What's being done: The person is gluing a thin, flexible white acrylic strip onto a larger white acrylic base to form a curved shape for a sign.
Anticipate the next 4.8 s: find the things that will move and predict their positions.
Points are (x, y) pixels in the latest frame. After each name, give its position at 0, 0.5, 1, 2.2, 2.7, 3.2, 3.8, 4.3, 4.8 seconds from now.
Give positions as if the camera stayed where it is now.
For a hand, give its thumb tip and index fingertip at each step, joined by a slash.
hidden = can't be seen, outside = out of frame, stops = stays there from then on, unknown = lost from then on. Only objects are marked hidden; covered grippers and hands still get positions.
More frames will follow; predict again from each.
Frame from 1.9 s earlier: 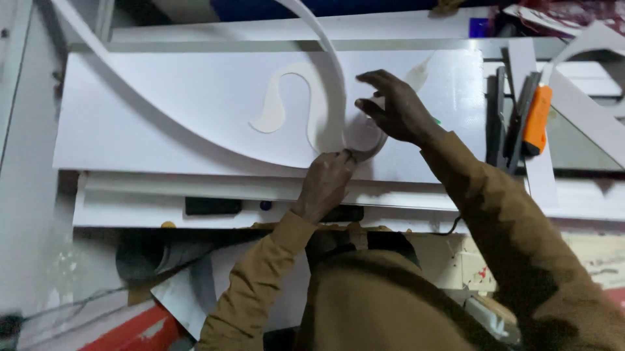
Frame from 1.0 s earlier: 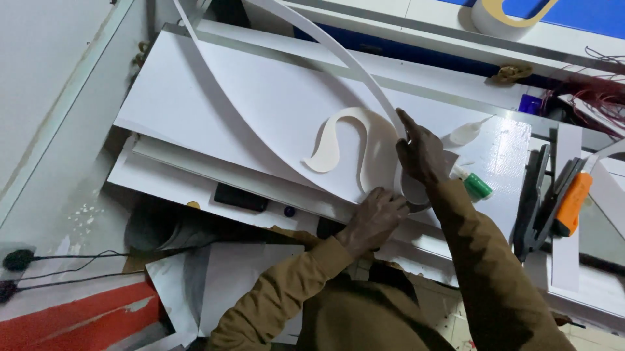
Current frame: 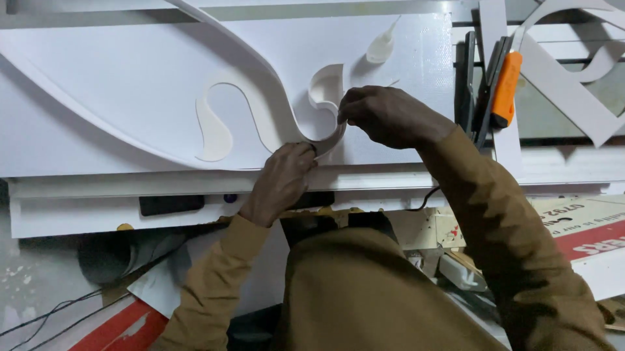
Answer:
small green spray bottle: (403, 102) (403, 102) (403, 102) (403, 102) (403, 102) (369, 119) (352, 130) (412, 98) (424, 102)
left hand: (307, 166)/(310, 170) (306, 162)/(311, 170) (299, 167)/(310, 166) (295, 166)/(312, 164) (298, 163)/(315, 161) (305, 159)/(312, 160) (320, 157)/(317, 156) (296, 158)/(309, 160) (301, 165)/(315, 157)
right hand: (349, 119)/(342, 124) (420, 110)/(418, 105) (427, 135)/(427, 126) (417, 142)/(413, 133) (416, 109)/(419, 94) (366, 115)/(357, 113) (339, 120)/(353, 145) (400, 89)/(405, 94) (352, 121)/(346, 118)

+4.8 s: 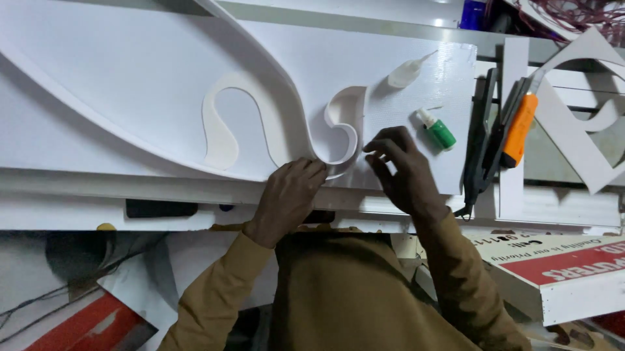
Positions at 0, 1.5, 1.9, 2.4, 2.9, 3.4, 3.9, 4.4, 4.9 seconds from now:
long flexible white acrylic strip: (306, 127) (301, 123) (304, 126) (305, 122) stops
translucent glue bottle with thin nozzle: (405, 73) (405, 73) (405, 73) (409, 82) (406, 160) (359, 165) (356, 161) (350, 163) (419, 127)
left hand: (309, 186)/(325, 179) (321, 179)/(323, 172) (324, 183)/(326, 175) (321, 189)/(327, 176) (308, 185)/(318, 171) (302, 178)/(315, 166) (300, 179)/(318, 160) (296, 186)/(318, 157) (297, 190)/(318, 168)
right hand: (371, 152)/(366, 148) (409, 154)/(409, 141) (400, 104)/(434, 63) (401, 90)/(404, 71) (398, 171)/(407, 152) (346, 183)/(350, 159) (340, 177)/(347, 154) (337, 177)/(342, 158) (408, 137)/(433, 111)

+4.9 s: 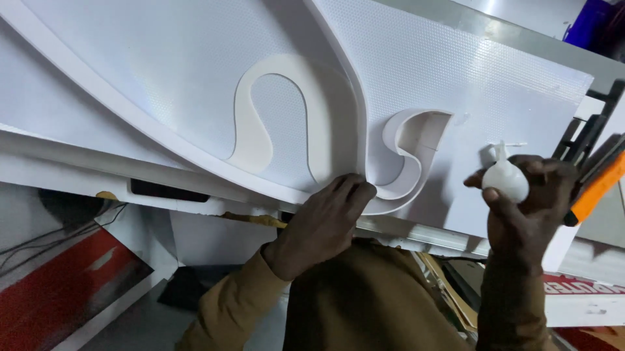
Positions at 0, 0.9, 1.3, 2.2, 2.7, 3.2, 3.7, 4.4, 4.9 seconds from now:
long flexible white acrylic strip: (362, 132) (367, 133) (363, 140) (364, 134) (366, 132) (372, 134) (364, 113) stops
small green spray bottle: (505, 176) (496, 176) (433, 224) (414, 208) (492, 190) (540, 173) stops
translucent glue bottle with thin nozzle: (505, 180) (453, 153) (453, 153) (453, 153) (453, 153) (453, 153) (453, 153) (513, 177) (517, 181)
left hand: (337, 215)/(370, 200) (356, 204)/(361, 205) (358, 208)/(359, 209) (359, 207)/(363, 208) (356, 207)/(362, 210) (369, 201)/(371, 203) (372, 184)/(377, 183) (377, 188)/(379, 185) (378, 185)/(378, 183)
right hand: (489, 190)/(532, 169) (486, 193)/(519, 177) (447, 252)/(441, 209) (426, 201)/(400, 213) (527, 190)/(495, 183) (432, 214)/(438, 182) (451, 179)/(507, 157) (503, 180)/(524, 179) (505, 185)/(526, 184)

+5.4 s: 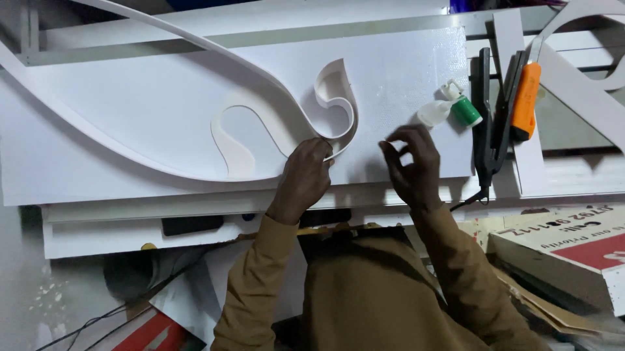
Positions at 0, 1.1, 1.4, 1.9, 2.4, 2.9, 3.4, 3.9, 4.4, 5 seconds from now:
left hand: (332, 160)/(331, 159) (300, 172)/(299, 159) (308, 163)/(306, 163) (304, 158)/(304, 160) (305, 156)/(308, 156) (305, 164)/(308, 161) (307, 162)/(309, 162) (303, 167)/(309, 161) (300, 166)/(307, 159) (304, 165)/(311, 153)
right hand: (382, 142)/(389, 140) (343, 143)/(330, 118) (346, 128)/(319, 103) (391, 170)/(386, 163) (357, 152)/(351, 131) (341, 142)/(345, 142) (339, 148)/(345, 143) (359, 142)/(372, 111) (356, 125)/(370, 100) (347, 164)/(359, 129)

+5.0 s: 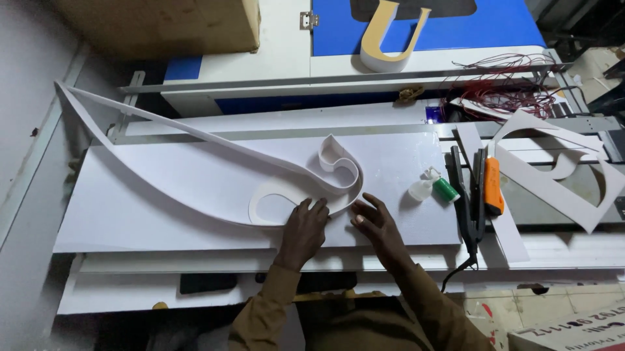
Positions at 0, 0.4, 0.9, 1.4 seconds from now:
left hand: (319, 224)/(324, 214) (329, 213)/(324, 210) stops
right hand: (355, 218)/(364, 195) (362, 222)/(364, 204) (412, 200)/(446, 178) (403, 190)/(415, 180)

